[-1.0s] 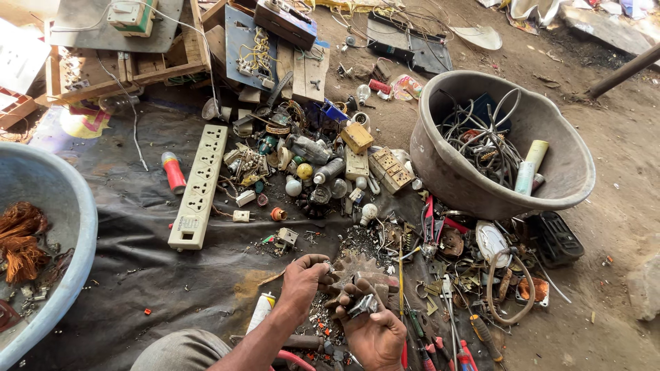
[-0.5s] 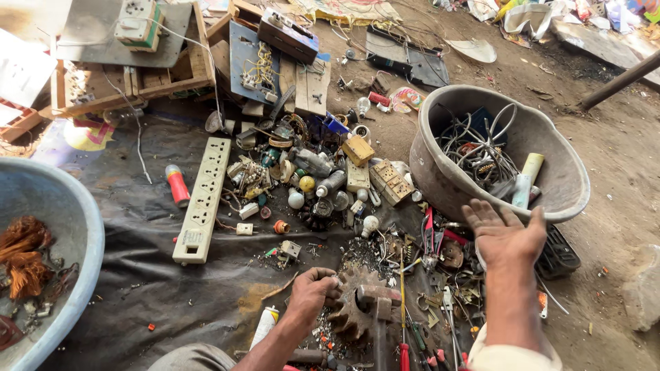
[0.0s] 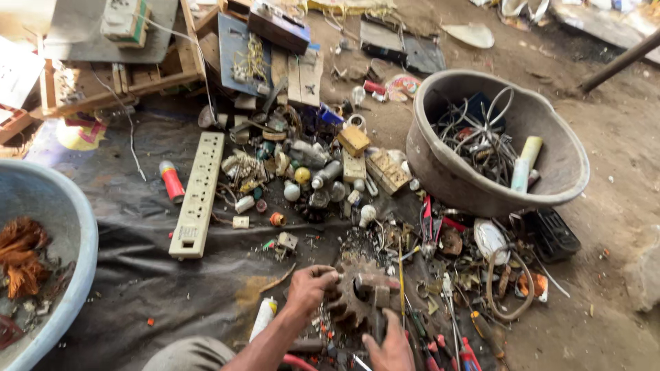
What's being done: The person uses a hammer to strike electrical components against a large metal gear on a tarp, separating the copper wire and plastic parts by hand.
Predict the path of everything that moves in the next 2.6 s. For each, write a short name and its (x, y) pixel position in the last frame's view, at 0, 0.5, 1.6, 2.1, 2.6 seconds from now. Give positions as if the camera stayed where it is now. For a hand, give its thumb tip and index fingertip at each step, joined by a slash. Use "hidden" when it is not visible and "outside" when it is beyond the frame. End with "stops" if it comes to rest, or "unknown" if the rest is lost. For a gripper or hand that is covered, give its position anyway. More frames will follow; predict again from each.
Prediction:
metal-handled hammer: (379, 306) (378, 312) (378, 320) stops
small round metal bulb cap: (339, 276) (341, 285) (340, 283) (329, 261) (320, 249)
left hand: (334, 273)/(338, 272) (339, 279)/(344, 276) (331, 277)/(342, 273) (325, 257)/(328, 251) (315, 251)/(321, 243)
right hand: (368, 333)/(388, 306) (361, 334)/(379, 332) (314, 361)/(312, 349) (310, 368)/(312, 348) outside

